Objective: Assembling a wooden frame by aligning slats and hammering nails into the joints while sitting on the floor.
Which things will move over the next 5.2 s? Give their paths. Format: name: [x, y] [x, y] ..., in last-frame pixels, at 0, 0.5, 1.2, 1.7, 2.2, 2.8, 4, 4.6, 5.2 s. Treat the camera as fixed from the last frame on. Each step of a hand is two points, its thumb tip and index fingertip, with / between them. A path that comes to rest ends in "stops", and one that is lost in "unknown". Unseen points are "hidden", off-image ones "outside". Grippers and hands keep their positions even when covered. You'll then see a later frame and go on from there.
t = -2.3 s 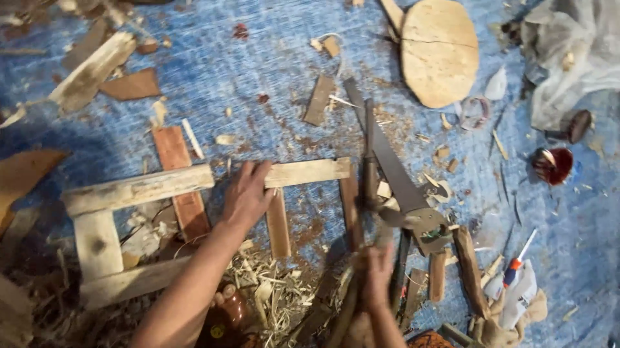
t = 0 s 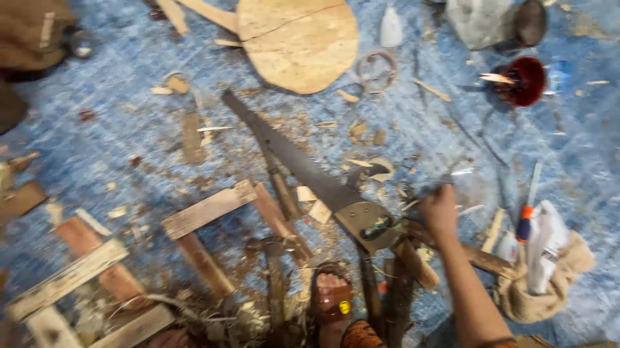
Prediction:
claw hammer with wooden handle: [275, 280] [275, 280] [275, 280] [275, 280] [275, 280] [269, 273] [254, 268] stops
pale wooden slat: [209, 210] [209, 210] [209, 210] [209, 210] [198, 205] [196, 210] [196, 204] [199, 207] [203, 203]
light brown wooden slat: [205, 263] [205, 263] [205, 263] [205, 263] [205, 263] [205, 263] [205, 263] [216, 250] [225, 248]
dark brown wooden slat: [279, 222] [279, 222] [279, 222] [279, 222] [268, 193] [242, 202] stops
left hand: [183, 328]/[189, 327] [217, 315]/[222, 312] [207, 302]/[214, 301] [155, 254]/[163, 250] [162, 243]/[167, 240] [168, 239]/[167, 238] [147, 242]/[145, 240] [149, 244]/[147, 242] [152, 238]/[151, 234]
right hand: [431, 199]/[433, 192] [254, 308]/[235, 304] [211, 297]/[193, 290] [256, 222]/[244, 208] [238, 197]/[224, 177] [277, 257]/[283, 231] [211, 224]/[183, 198] [207, 220]/[185, 200] [209, 216]/[189, 199]

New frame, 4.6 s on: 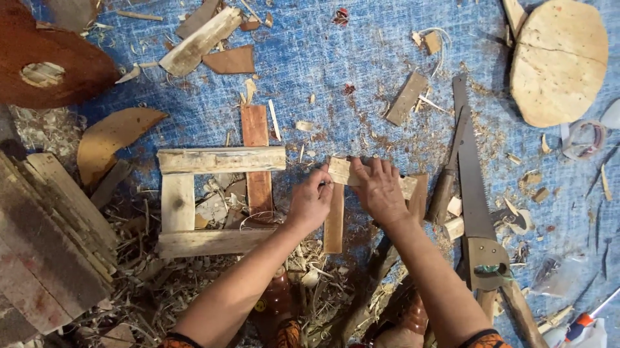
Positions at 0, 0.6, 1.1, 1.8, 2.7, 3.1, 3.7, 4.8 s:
pale wooden slat: [373, 179] [376, 177] [371, 180] [373, 181] [393, 255] [385, 252] [392, 248] [377, 226]
light brown wooden slat: [334, 213] [343, 216] [336, 215] [329, 217] [351, 261] [346, 249] [340, 274] [316, 249]
left hand: [331, 187]/[331, 184] [334, 182]/[335, 178] [335, 210]/[337, 210] [335, 217]/[334, 215] [343, 235]/[345, 241] [348, 227]/[352, 231] [349, 221]/[358, 221] [334, 202]/[345, 198]
right hand: [356, 188]/[355, 160] [359, 186]/[356, 160] [355, 189]/[354, 159] [358, 189]/[356, 159] [374, 253]/[370, 252] [376, 251]/[365, 237] [383, 253]/[366, 219] [362, 237]/[355, 195]

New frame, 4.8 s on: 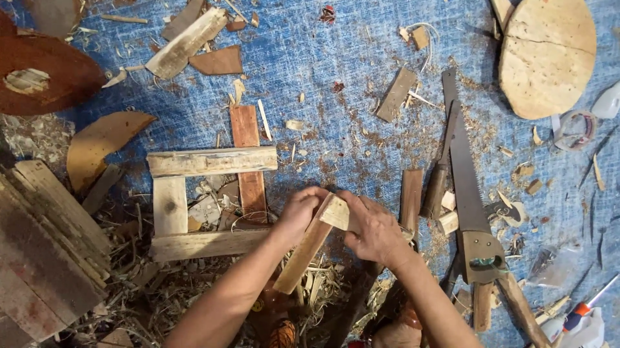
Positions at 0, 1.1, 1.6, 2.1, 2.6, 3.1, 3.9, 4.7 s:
claw hammer with wooden handle: [368, 276] [368, 276] [368, 276] [368, 276] [368, 276] [406, 273] [415, 263] [401, 266]
pale wooden slat: [363, 222] [370, 187] stops
light brown wooden slat: [303, 248] [337, 227] stops
small metal nail: hidden hidden [334, 229] [340, 218] [315, 204] [328, 194] [336, 196] [334, 194]
left hand: [320, 200]/[331, 196] [300, 188]/[308, 172] [336, 219]/[346, 199] [334, 225]/[339, 219] [325, 202]/[327, 199] [329, 192]/[331, 190] stops
right hand: [349, 233]/[341, 193] [348, 195]/[344, 170] [331, 230]/[325, 230] [344, 225]/[340, 231] [391, 257]/[402, 249] [378, 261]/[383, 251] [360, 244]/[367, 222] [352, 231]/[359, 209]

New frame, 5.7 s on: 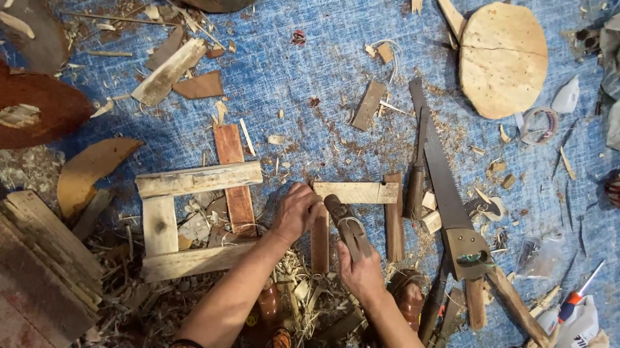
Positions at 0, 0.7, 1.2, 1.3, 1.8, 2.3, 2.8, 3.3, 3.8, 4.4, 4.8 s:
claw hammer with wooden handle: [358, 253] [364, 247] [356, 240] [360, 242] [360, 246] [354, 239] [364, 245] [368, 251] [353, 241] [366, 260] [372, 246]
left hand: [321, 201]/[318, 204] [320, 202]/[320, 186] [301, 196]/[321, 174] [309, 196]/[323, 173] [311, 195]/[323, 174] [316, 190]/[321, 177] [312, 200]/[322, 174] [315, 201]/[322, 174] [307, 202]/[322, 174] [312, 206]/[321, 180] [316, 203]/[321, 177]
right hand: [342, 238]/[341, 220] [346, 234]/[352, 212] [341, 226]/[343, 214] [347, 229]/[348, 216] [342, 230]/[337, 207] [342, 223]/[340, 198] [352, 231]/[352, 217] [352, 233]/[346, 220] [341, 227]/[347, 203] [359, 254]/[355, 240] [360, 234]/[361, 224]

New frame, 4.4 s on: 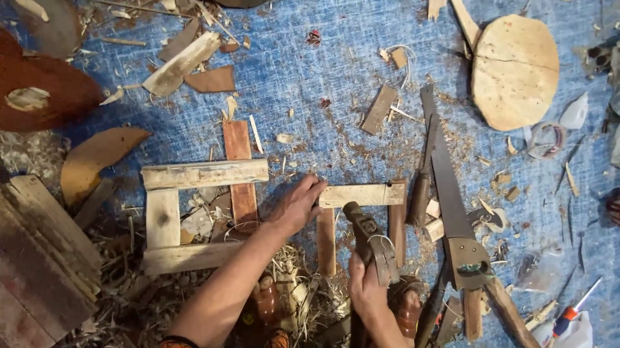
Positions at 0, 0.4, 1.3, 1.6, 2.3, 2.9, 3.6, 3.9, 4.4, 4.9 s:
claw hammer with wooden handle: [370, 267] [377, 254] [374, 251] [377, 248] [356, 244] [465, 265] [456, 281] stops
pale wooden slat: [361, 195] [363, 192] [362, 188] [361, 183] [359, 183] [366, 189] [351, 187] [349, 184] [349, 183] [340, 179]
dark brown wooden slat: [397, 222] [397, 222] [397, 222] [397, 222] [397, 222] [397, 222] [383, 209] [376, 205] [361, 199] [364, 202]
left hand: [316, 208]/[327, 182] [320, 205]/[327, 179] [318, 202]/[327, 174] [316, 200]/[324, 171] [312, 198]/[325, 168] [310, 206]/[325, 174] [371, 201]/[378, 174] [371, 195]/[377, 169] [374, 193]/[378, 167] [365, 191]/[369, 167]
right hand: [362, 260]/[358, 245] [364, 240]/[366, 229] [356, 236]/[352, 240] [362, 233]/[359, 223] [348, 228]/[339, 203] [467, 262]/[475, 243] [370, 238]/[376, 218] [365, 231]/[368, 215] [353, 228]/[355, 215] [357, 230]/[360, 214]

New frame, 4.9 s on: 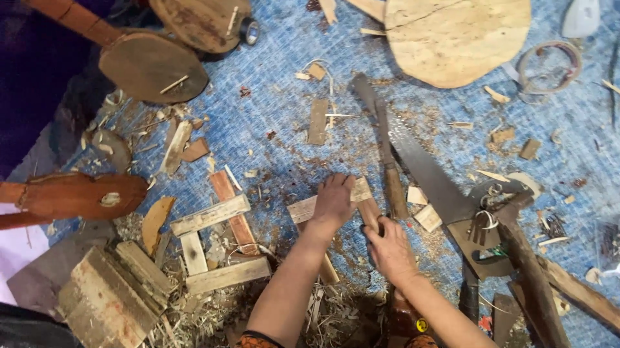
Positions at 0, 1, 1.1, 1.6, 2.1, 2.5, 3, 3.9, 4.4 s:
pale wooden slat: [328, 201] [311, 205] [318, 206] [315, 205] [331, 207] stops
dark brown wooden slat: [371, 215] [368, 233] stops
left hand: [356, 203]/[352, 181] [343, 213]/[330, 181] [352, 211]/[339, 182] [348, 208]/[336, 180] [422, 316]/[428, 319] [423, 322]/[439, 318] [428, 328]/[442, 321] stops
right hand: [370, 244]/[365, 227] [385, 201]/[384, 178] [394, 224]/[391, 201] [545, 252]/[553, 234] [611, 273]/[615, 263] [586, 254]/[598, 247] [577, 263]/[579, 256] [610, 273]/[603, 259] [583, 258]/[580, 246]

